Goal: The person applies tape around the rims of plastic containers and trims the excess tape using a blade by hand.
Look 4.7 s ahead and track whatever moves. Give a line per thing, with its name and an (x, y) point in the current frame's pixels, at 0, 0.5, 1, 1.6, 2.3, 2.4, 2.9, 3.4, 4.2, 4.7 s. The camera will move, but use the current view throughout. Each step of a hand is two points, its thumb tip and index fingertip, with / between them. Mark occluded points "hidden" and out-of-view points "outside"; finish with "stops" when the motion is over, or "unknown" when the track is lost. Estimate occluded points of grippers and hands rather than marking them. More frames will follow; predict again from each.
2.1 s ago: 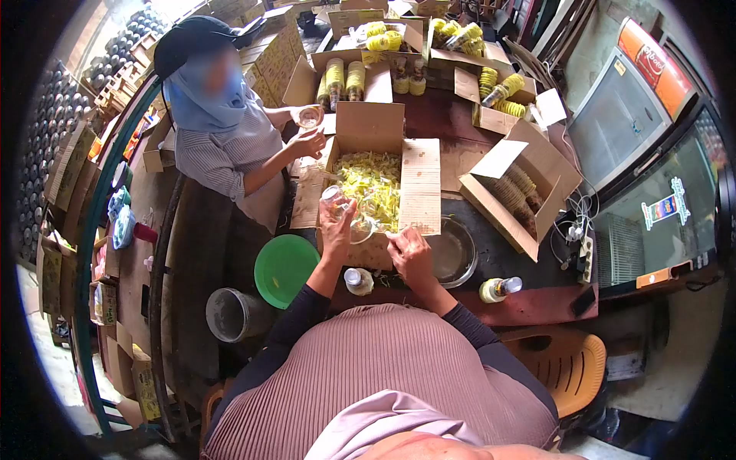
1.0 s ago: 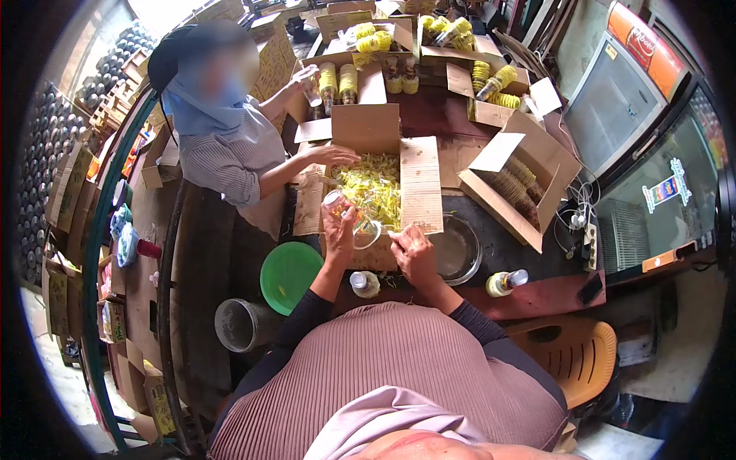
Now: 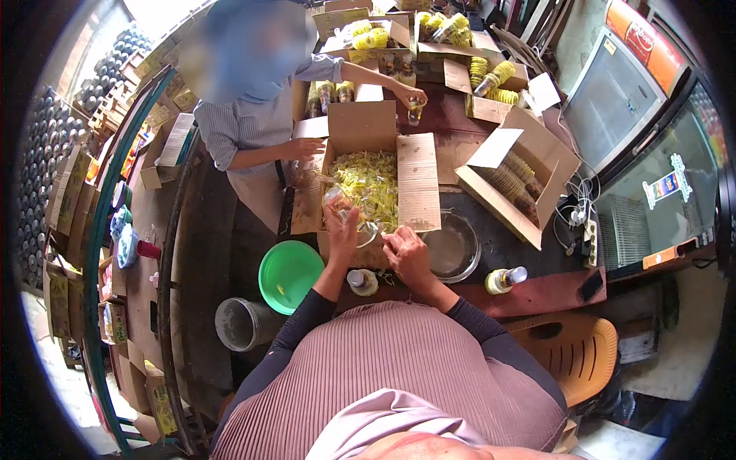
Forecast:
clear printed plastic cup with yellow rim: (351, 219) (358, 223) (350, 220) (344, 219) (343, 220) (346, 223) (342, 229) (341, 238) (379, 248) (370, 255)
small flat metal blade: (383, 235) (391, 229) (388, 232) (390, 233) (393, 233) (390, 234) (387, 228) (375, 234) (401, 224) (390, 230)
left hand: (354, 204)/(341, 193) (356, 205)/(346, 193) (345, 206)/(338, 192) (332, 209)/(327, 196) (323, 210)/(321, 193) (326, 212)/(324, 195) (319, 211)/(342, 207) (320, 220)/(333, 217) (358, 248)/(354, 237) (378, 279)/(374, 254)
right hand: (386, 242)/(386, 234) (395, 233)/(395, 227) (392, 240)/(391, 231) (396, 243)/(396, 234) (395, 243)/(394, 235) (393, 243)/(392, 235) (398, 240)/(397, 233) (388, 244)/(385, 237) (411, 231)/(408, 227) (405, 237)/(401, 229)

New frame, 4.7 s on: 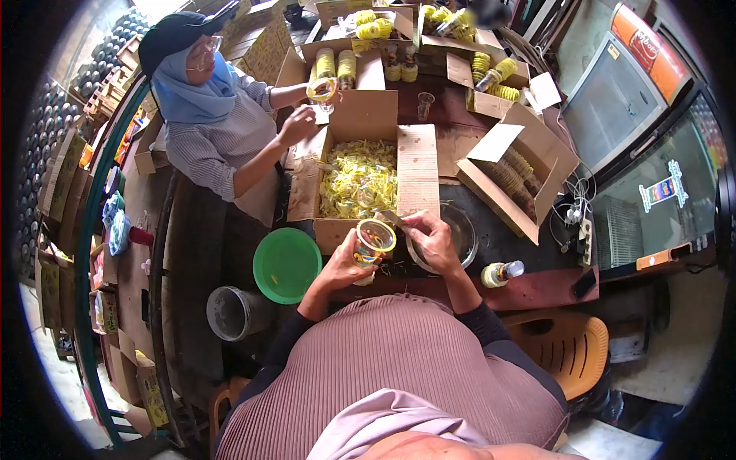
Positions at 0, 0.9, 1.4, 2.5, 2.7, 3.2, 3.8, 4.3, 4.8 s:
clear printed plastic cup with yellow rim: (371, 243) (356, 235) (355, 233) (372, 235) (373, 233) (365, 237) (385, 243) (491, 244) (501, 269)
small flat metal blade: (392, 219) (383, 226) (383, 223) (384, 223) (387, 222) (406, 252) (411, 268) (415, 280) (415, 280)
left hand: (379, 267)/(375, 242) (373, 254)/(357, 228) (363, 248)/(352, 223) (360, 242)/(362, 217) (365, 243)/(364, 218) (378, 258)/(365, 226) (396, 254)/(391, 231) (397, 262)/(394, 238) (374, 254)/(369, 237)
right hand: (407, 226)/(403, 218) (389, 238)/(390, 229) (389, 233)/(389, 225) (397, 232)/(395, 222) (396, 229)/(394, 222) (418, 252)/(416, 248) (412, 254)/(388, 267) (514, 240)/(514, 236) (510, 261)/(520, 259)

